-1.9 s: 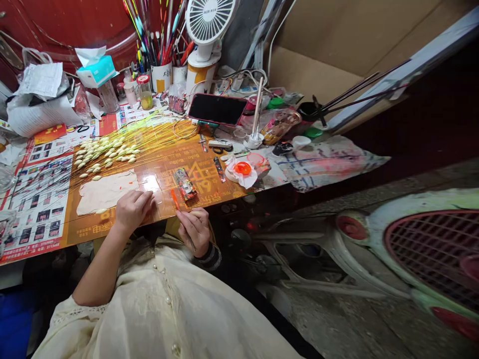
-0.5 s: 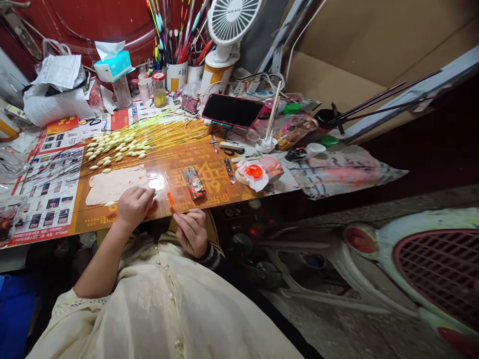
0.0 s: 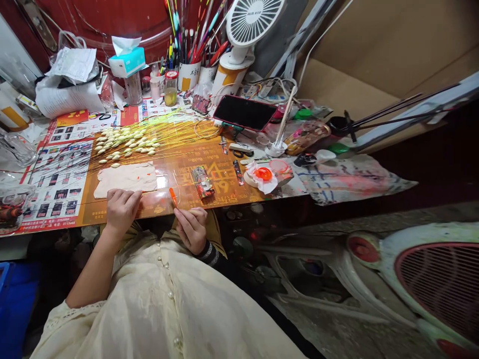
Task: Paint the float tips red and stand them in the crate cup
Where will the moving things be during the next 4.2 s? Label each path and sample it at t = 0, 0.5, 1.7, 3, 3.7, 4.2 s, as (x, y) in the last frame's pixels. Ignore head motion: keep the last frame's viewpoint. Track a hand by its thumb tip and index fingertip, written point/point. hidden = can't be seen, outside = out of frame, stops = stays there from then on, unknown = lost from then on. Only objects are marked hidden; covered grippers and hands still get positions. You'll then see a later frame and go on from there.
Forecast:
paintbrush with red-orange tip: (178, 209) (176, 209) (168, 211) (161, 213) (152, 216) (151, 216)
thin fishing float with cream body: (144, 194) (144, 194) (140, 195) (139, 196) (131, 197) (130, 197)
left hand: (139, 199)/(143, 193) (139, 199)/(142, 193) (139, 199)/(142, 194) (139, 199)/(142, 194) (131, 202)/(134, 195) (129, 202)/(132, 195)
right hand: (180, 222)/(175, 210) (179, 221)/(175, 209) (171, 223)/(164, 212) (164, 225)/(157, 214) (157, 228)/(149, 218) (157, 226)/(147, 217)

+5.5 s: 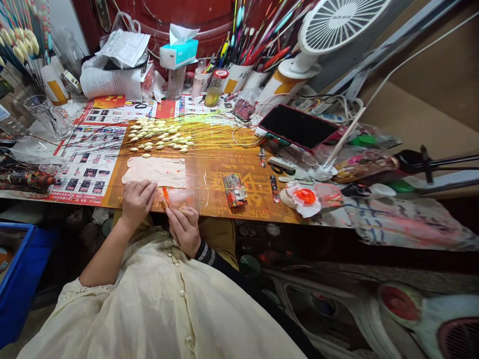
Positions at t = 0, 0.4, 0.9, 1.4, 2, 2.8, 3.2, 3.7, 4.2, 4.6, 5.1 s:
paintbrush with red-orange tip: (169, 208) (171, 210) (164, 210) (162, 209) (162, 209) (167, 215) (172, 225) (170, 230) (172, 228) (168, 222) (192, 215)
thin fishing float with cream body: (155, 186) (155, 187) (152, 188) (152, 188) (152, 187) (153, 190) (105, 197) outside outside hidden hidden
left hand: (153, 192)/(158, 184) (153, 192)/(157, 183) (151, 193)/(154, 183) (151, 193)/(154, 183) (150, 193)/(154, 183) (147, 194)/(155, 184) (95, 208)/(96, 200) outside outside (11, 245)/(12, 250) (140, 160)/(141, 160)
right hand: (172, 221)/(167, 209) (173, 223)/(168, 211) (168, 222)/(161, 211) (166, 222)/(159, 210) (166, 221)/(159, 210) (172, 227)/(166, 218) (173, 230)/(168, 229) (171, 233)/(165, 233) (172, 232)/(167, 232) (172, 233)/(166, 228) (194, 227)/(191, 216)

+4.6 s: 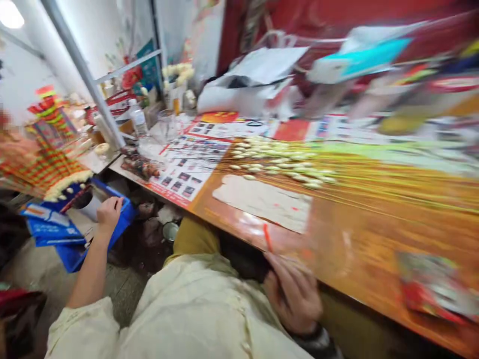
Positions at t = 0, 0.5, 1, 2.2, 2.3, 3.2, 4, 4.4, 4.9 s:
paintbrush with red-orange tip: (271, 253) (318, 265) (352, 270) (397, 271) (395, 272) (420, 257) hidden hidden hidden
thin fishing float with cream body: hidden (257, 165) (284, 186) (243, 217) (244, 218) (305, 215) (312, 212) (315, 213) (318, 213)
left hand: (122, 199)/(120, 203) (244, 172)/(245, 172) (244, 178)/(248, 177) (190, 188)/(198, 187) (190, 188)/(198, 187) (316, 229)/(350, 227) (342, 231)/(356, 226) (346, 231)/(357, 225) (349, 230)/(358, 224)
right hand: (268, 269)/(270, 258) (312, 283)/(321, 267) (338, 286)/(355, 274) (361, 277)/(396, 264) (360, 277)/(396, 264) (378, 265)/(438, 247) unknown

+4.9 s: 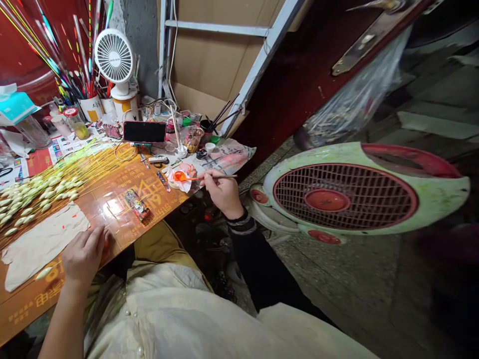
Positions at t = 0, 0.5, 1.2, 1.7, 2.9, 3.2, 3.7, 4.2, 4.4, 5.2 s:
paintbrush with red-orange tip: (210, 177) (208, 181) (163, 218) (161, 221) (166, 219) (152, 232) (149, 230) (148, 231) (150, 230) (138, 239)
thin fishing float with cream body: (85, 242) (85, 242) (87, 242) (87, 242) (86, 242) (87, 244) (88, 245) (89, 245) (89, 245) (102, 239)
right hand: (205, 174)/(198, 178) (207, 177)/(198, 177) (166, 230)/(159, 221) (161, 230)/(154, 220) (165, 226)/(158, 217) (156, 241)/(149, 233) (151, 240)/(145, 230) (150, 239)/(144, 231) (152, 239)/(146, 230) (143, 250)/(134, 241)

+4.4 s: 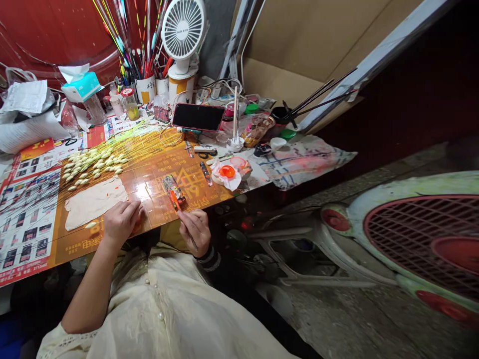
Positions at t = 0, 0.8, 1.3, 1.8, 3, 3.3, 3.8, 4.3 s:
paintbrush with red-orange tip: (182, 214) (168, 220) (171, 218) (161, 223) (154, 231) stops
thin fishing float with cream body: (126, 211) (136, 210) (137, 210) (136, 212) (120, 218) stops
left hand: (139, 208)/(140, 205) (140, 210)/(141, 207) (140, 209)/(141, 207) (141, 210)/(141, 207) (120, 220)/(121, 216) (116, 222)/(117, 218) stops
right hand: (182, 223)/(179, 213) (172, 231)/(165, 220) (174, 230)/(169, 219) (166, 236)/(158, 225) (159, 241)/(150, 233) stops

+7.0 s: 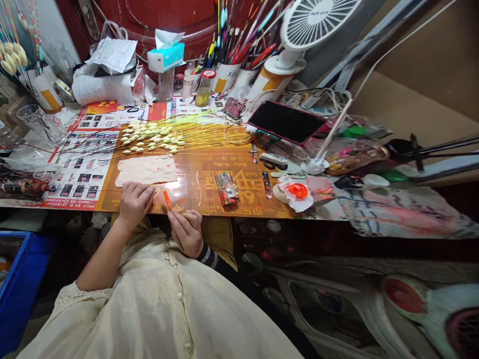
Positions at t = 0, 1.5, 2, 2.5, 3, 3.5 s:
paintbrush with red-orange tip: (171, 211) (161, 212) (163, 212) (160, 214) (155, 212) (155, 212)
thin fishing float with cream body: (153, 188) (147, 190) stops
left hand: (153, 194)/(157, 189) (147, 195)/(151, 188) (146, 195)/(150, 188) stops
right hand: (173, 225)/(168, 214) (164, 223)/(158, 212) (166, 224)/(159, 213) (164, 226)/(156, 216) (161, 224)/(151, 214) (160, 224)/(150, 213)

